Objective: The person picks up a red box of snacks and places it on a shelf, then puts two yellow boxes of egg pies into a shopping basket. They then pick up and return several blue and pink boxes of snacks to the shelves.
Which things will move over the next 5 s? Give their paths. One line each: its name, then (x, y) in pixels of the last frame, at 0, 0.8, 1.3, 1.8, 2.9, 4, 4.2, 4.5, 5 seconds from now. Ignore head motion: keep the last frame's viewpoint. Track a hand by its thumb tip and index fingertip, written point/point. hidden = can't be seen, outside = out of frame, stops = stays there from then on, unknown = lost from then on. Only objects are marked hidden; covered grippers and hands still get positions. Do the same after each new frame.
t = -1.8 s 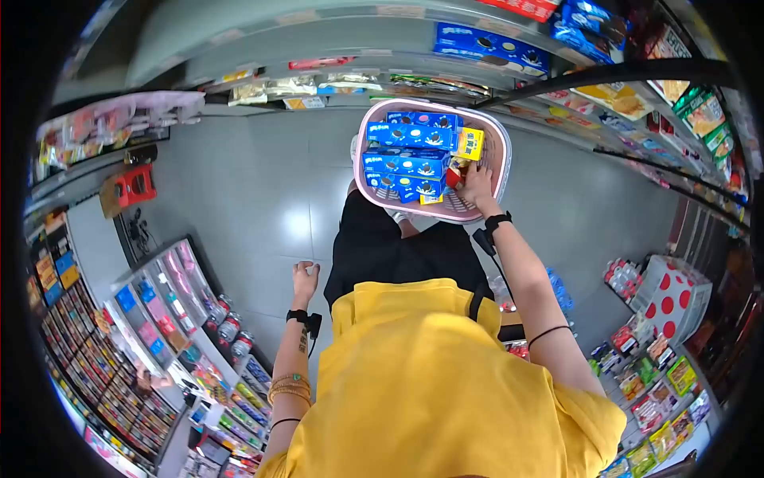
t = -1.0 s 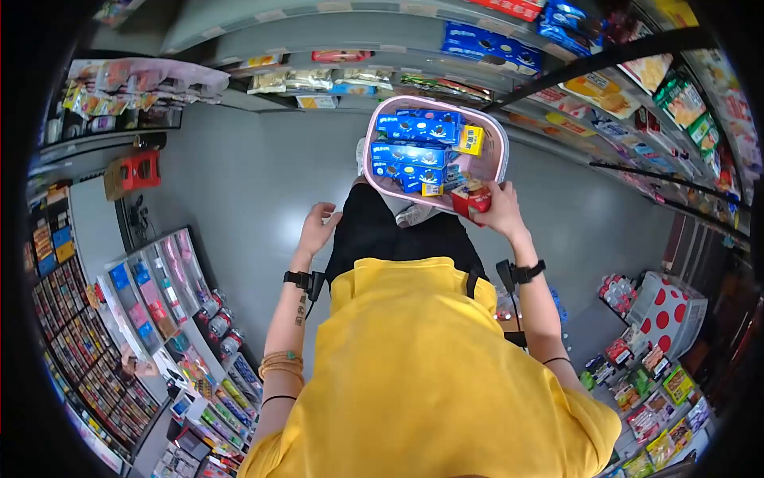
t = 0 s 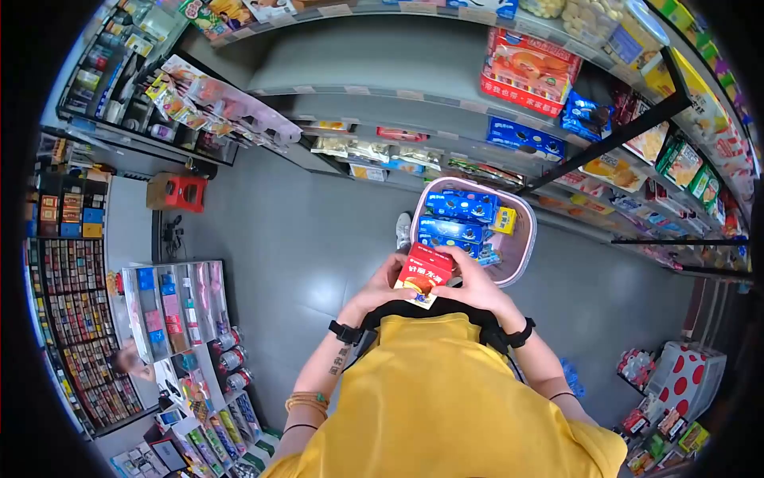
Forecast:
red snack box: (424, 275) (408, 239) (398, 60) (401, 60) (405, 70) stops
left hand: (415, 291)/(415, 262) (337, 316)/(337, 323) (333, 287)/(332, 289) (338, 309)/(340, 313) (349, 297)/(346, 298) (345, 290)/(341, 288) (343, 295)/(339, 295) (336, 305)/(333, 304) (336, 298)/(333, 297)
right hand: (437, 291)/(441, 248) (417, 252)/(418, 214) (401, 73)/(415, 30) (405, 66)/(415, 33) (596, 395)/(539, 393) (473, 269)/(487, 256) (468, 266)/(487, 249) (465, 265)/(481, 251) (468, 265)/(486, 247)

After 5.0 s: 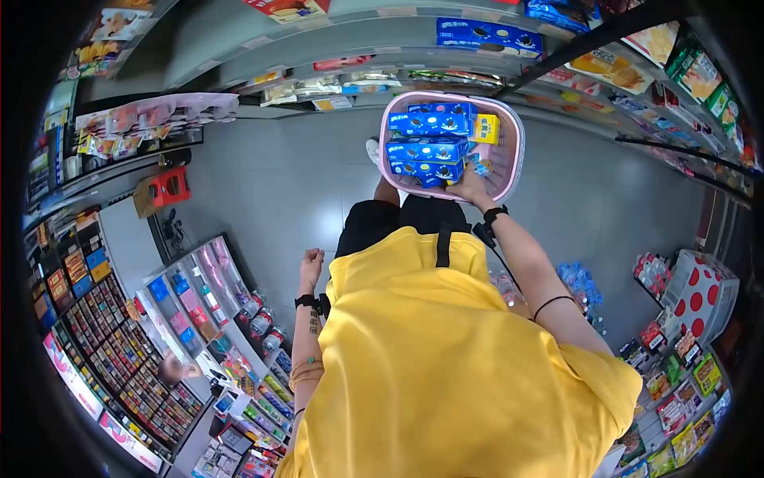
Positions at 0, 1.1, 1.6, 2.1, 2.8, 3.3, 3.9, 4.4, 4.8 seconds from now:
yellow egg pie box: (451, 182) (400, 202) (336, 214) (332, 221) (333, 201) (347, 195) (347, 174) (344, 173) (345, 166)
yellow egg pie box: (485, 128) (485, 128) (485, 127) (486, 128) (474, 124) (408, 118) (383, 126) (379, 117) (377, 113)
left hand: (321, 252)/(318, 250) (348, 211)/(346, 176) (326, 217)/(320, 201) (321, 224)/(318, 212) (332, 222)/(317, 190) (340, 215)/(333, 175) (325, 183)/(334, 160) (331, 183)/(333, 155) (331, 180)/(332, 152)
right hand: (448, 188)/(467, 164) (425, 201)/(417, 175) (487, 139)/(493, 133) (482, 134)/(487, 136) (478, 134)/(492, 108) (412, 133)/(422, 90) (386, 161)/(388, 117) (358, 210)/(377, 111) (357, 206)/(374, 108)

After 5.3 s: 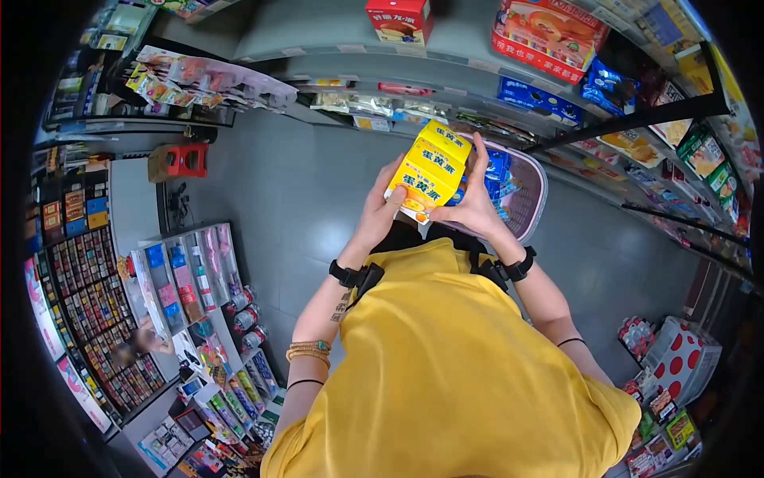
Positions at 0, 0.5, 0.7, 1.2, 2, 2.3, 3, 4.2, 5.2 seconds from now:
yellow egg pie box: (425, 180) (447, 131) (458, 86) (466, 43) (454, 33) (452, 30) (446, 29) stops
yellow egg pie box: (445, 142) (464, 84) (466, 36) outside outside outside outside outside outside
left hand: (404, 188)/(404, 163) (425, 143)/(418, 112) (436, 101)/(427, 68) (446, 59)/(426, 17) (440, 61)/(414, 28) (377, 160)/(373, 141) (340, 239)/(338, 239) (341, 225)/(341, 225) (342, 227)/(343, 228)
right hand: (431, 215)/(475, 135) (455, 164)/(496, 94) (470, 114)/(504, 48) (475, 63)/(502, 7) (456, 49)/outside (460, 35)/outside (448, 40)/outside (420, 36)/outside (435, 40)/outside

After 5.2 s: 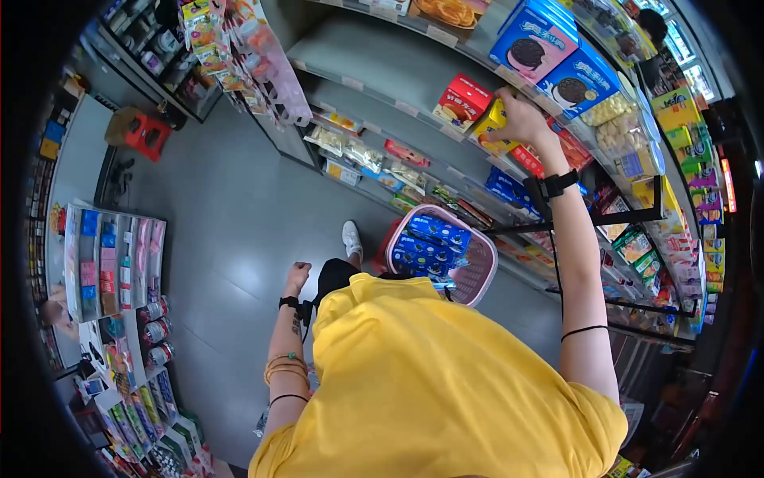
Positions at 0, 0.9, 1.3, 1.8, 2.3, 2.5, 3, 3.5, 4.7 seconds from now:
yellow egg pie box: (503, 105) (518, 106) stops
left hand: (309, 264)/(307, 265) (315, 279)/(313, 282) (318, 288)/(313, 287) (308, 307)/(303, 306) (298, 310)/(295, 308) (291, 313)/(289, 314) (276, 326)/(276, 328) (274, 332)/(275, 333) (279, 316)/(280, 319)
right hand: (491, 138)/(501, 94) (589, 343)/(557, 303) (589, 444)/(587, 441) (508, 426)/(491, 403) (412, 371)/(411, 372) (402, 384)/(403, 383) (411, 354)/(410, 354) (412, 341)/(410, 341) (405, 372)/(405, 373)

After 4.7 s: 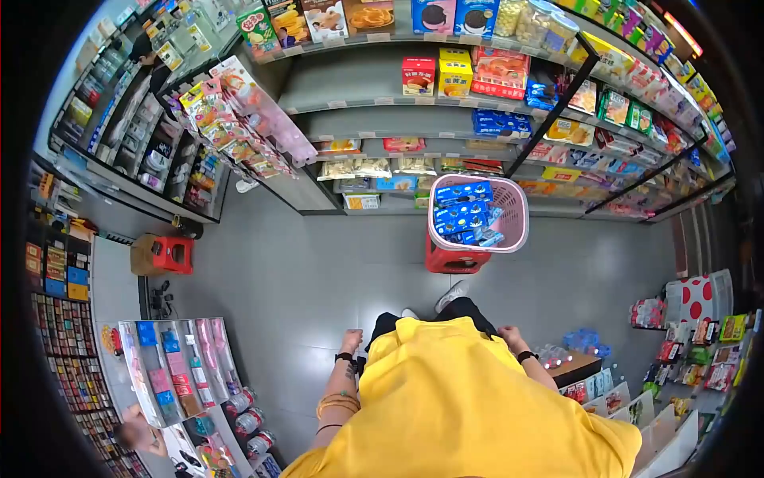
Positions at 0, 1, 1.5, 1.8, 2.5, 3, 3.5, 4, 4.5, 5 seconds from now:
right hand: (498, 329)/(499, 332) (499, 323)/(497, 325) (498, 321)/(497, 323) (499, 314)/(498, 315) (490, 322)/(489, 323) stops

